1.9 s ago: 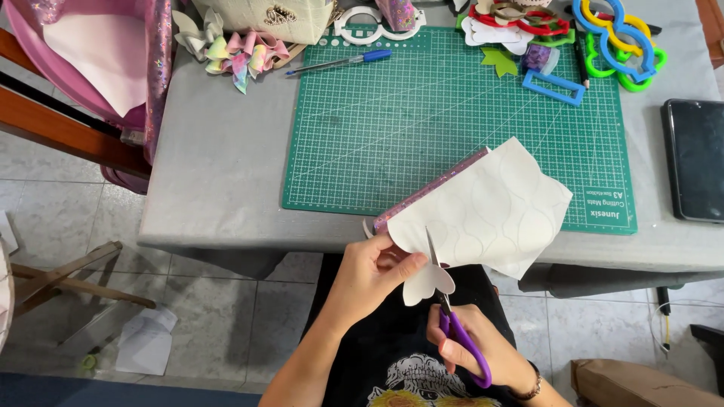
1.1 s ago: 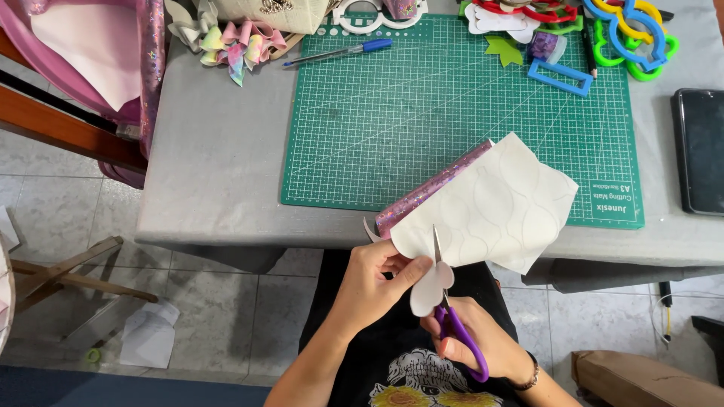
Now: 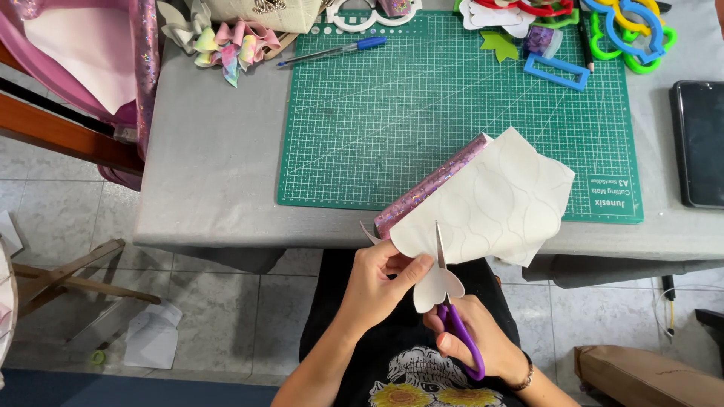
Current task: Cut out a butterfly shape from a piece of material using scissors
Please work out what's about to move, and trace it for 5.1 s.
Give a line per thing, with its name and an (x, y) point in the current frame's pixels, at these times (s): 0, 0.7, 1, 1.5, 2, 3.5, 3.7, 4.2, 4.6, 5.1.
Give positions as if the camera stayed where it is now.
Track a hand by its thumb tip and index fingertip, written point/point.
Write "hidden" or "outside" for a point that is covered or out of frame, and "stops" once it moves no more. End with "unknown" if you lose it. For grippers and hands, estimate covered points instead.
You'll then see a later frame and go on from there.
purple-handled scissors: (447, 302) (449, 301) (449, 302) (457, 302) (466, 305) (463, 297) (461, 295) (465, 299) (464, 302) (443, 292)
pink holographic sheet with white backing: (478, 202) (479, 204) (479, 203) (484, 202) (486, 189) (473, 187) (473, 189) (477, 195) (481, 198) (494, 188)
left hand: (430, 261)/(427, 263) (432, 264)/(431, 264) (433, 264)/(431, 263) (440, 251)/(429, 255) (452, 268)/(443, 276) (444, 274)/(434, 283) (439, 273)/(430, 283) (433, 271)/(426, 281) (427, 268)/(423, 273) (436, 258)/(424, 274)
right hand: (440, 339)/(445, 339) (441, 338)/(448, 333) (437, 337)/(447, 335) (451, 345)/(450, 335) (462, 347)/(444, 334) (468, 336)/(446, 328) (466, 335)/(450, 328) (467, 337)/(459, 336) (463, 342)/(461, 341) (414, 328)/(425, 315)

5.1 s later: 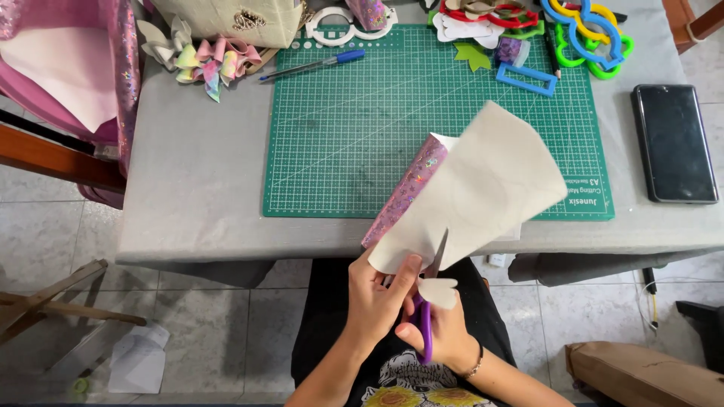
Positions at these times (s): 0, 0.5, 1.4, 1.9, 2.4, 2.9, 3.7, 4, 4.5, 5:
purple-handled scissors: (428, 294) (430, 288) (435, 281) (437, 280) (443, 284) (447, 283) (456, 282) (462, 284) (445, 273) (449, 272)
pink holographic sheet with white backing: (471, 190) (471, 193) (463, 193) (462, 194) (462, 200) (467, 207) (462, 214) (466, 217) (467, 208) (467, 209)
left hand: (418, 260)/(409, 276) (413, 246)/(405, 272) (415, 246)/(403, 274) (410, 244)/(402, 273) (408, 245)/(391, 269) (414, 244)/(401, 272) (416, 243)/(389, 269) (419, 242)/(387, 268) (428, 251)/(419, 225) (437, 237)/(430, 252)
right hand: (400, 331)/(412, 317) (404, 320)/(413, 314) (429, 321)/(415, 321) (434, 319)/(429, 328) (439, 323)/(446, 324) (444, 327)/(445, 323) (457, 331)/(462, 321) (461, 333)/(472, 323) (429, 318)/(433, 323) (435, 319)/(439, 313)

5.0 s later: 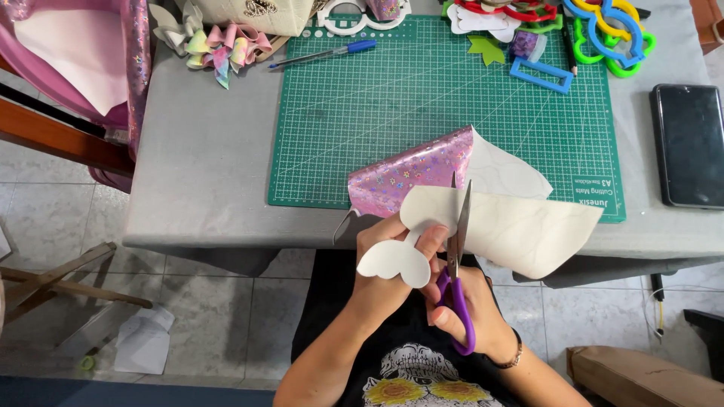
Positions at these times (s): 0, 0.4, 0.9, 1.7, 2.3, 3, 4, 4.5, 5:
purple-handled scissors: (454, 267) (460, 261) (465, 265) (468, 261) (457, 260) (466, 268) (460, 295) (507, 274) (525, 261)
pink holographic sheet with white backing: (475, 203) (476, 208) (474, 213) (480, 205) (471, 206) (463, 198) (442, 117) (405, 150) (397, 153)
left hand: (443, 231)/(436, 246) (444, 232)/(427, 249) (440, 231)/(404, 254) (457, 221)/(454, 206) (448, 226)/(442, 243) (430, 200)/(432, 204) (495, 65)/(485, 69) (502, 170)/(474, 185) (503, 174)/(486, 172)
right hand: (437, 314)/(441, 308) (457, 319)/(447, 298) (465, 320)/(464, 304) (453, 309)/(455, 303) (442, 304)/(445, 304) (472, 322)/(467, 315) (465, 359)/(454, 336) (497, 321)/(493, 317) (529, 309)/(513, 314)

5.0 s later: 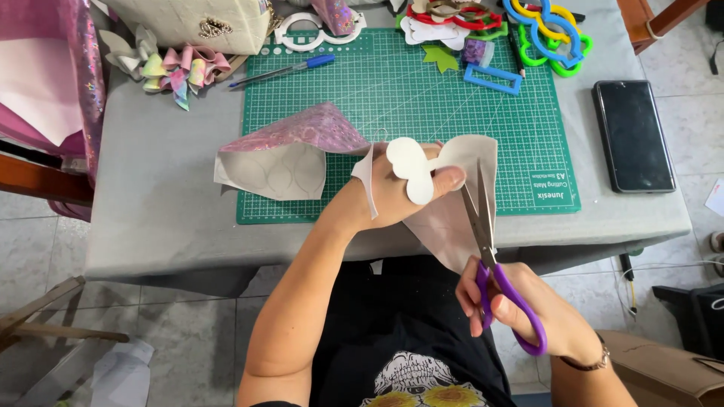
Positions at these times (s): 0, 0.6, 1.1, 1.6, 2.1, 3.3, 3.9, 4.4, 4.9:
purple-handled scissors: (489, 257) (476, 241) (472, 242) (473, 245) (477, 248) (492, 249) (477, 254) (455, 264) (435, 265)
pink holographic sheet with white backing: (360, 162) (367, 157) (369, 164) (368, 166) (367, 168) (365, 169) (368, 163) (369, 176) (373, 180)
left hand: (460, 176)/(448, 174) (462, 193)/(448, 208) (462, 202)/(443, 230) (460, 209)/(446, 230) (457, 212)/(438, 230) (455, 218)/(446, 235) (445, 211)/(423, 176) (437, 222)/(419, 241) (429, 233)/(409, 256)
right hand: (493, 303)/(484, 309) (489, 291)/(453, 284) (478, 289)/(442, 279) (477, 296)/(447, 284) (485, 301)/(470, 292) (493, 302)/(511, 284) (489, 305)/(496, 300) (463, 313)/(447, 306) (436, 314)/(403, 302)

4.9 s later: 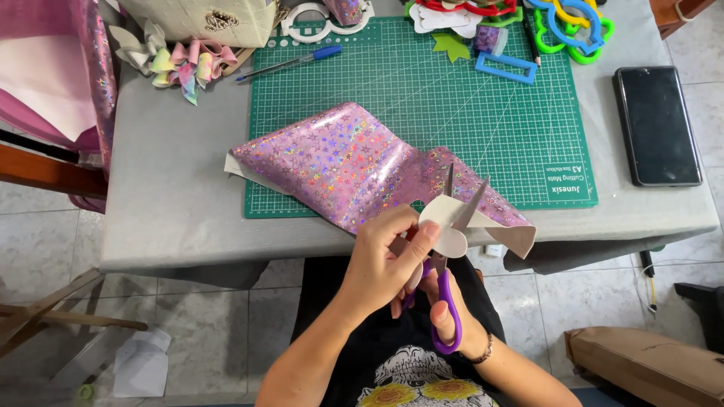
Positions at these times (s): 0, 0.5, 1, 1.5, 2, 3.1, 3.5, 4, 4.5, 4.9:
purple-handled scissors: (440, 260) (438, 261) (439, 260) (442, 263) (445, 264) (456, 258) (465, 259) (471, 257) (447, 260) (447, 260)
left hand: (434, 227)/(414, 250) (430, 227)/(416, 251) (425, 225)/(414, 251) (421, 223)/(407, 249) (416, 222)/(400, 250) (426, 221)/(409, 246) (427, 225)/(405, 249) stops
right hand: (440, 310)/(408, 297) (443, 307)/(390, 288) (445, 308)/(407, 295) (446, 309)/(428, 299) (448, 310)/(440, 302) (460, 309)/(456, 296) (466, 319)/(480, 299) (471, 318)/(489, 298) (444, 313)/(424, 292) (445, 310)/(423, 290)

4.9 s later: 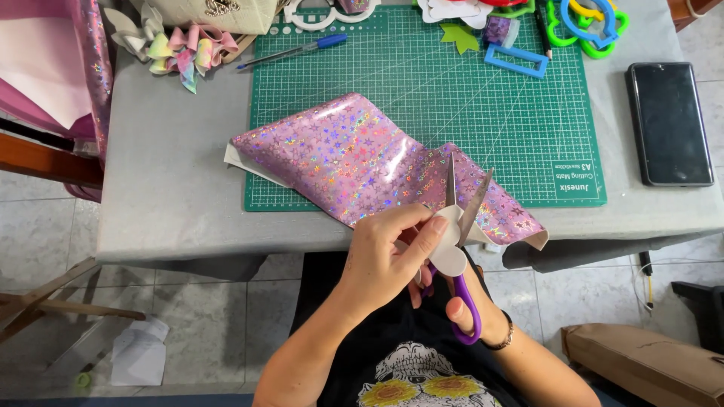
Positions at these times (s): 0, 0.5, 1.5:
purple-handled scissors: (455, 257) (462, 252) (466, 247)
left hand: (441, 224)/(429, 247) (440, 221)/(433, 240) (449, 210)/(447, 223)
right hand: (453, 308)/(429, 287) (463, 304)/(446, 291) (460, 302)/(445, 291)

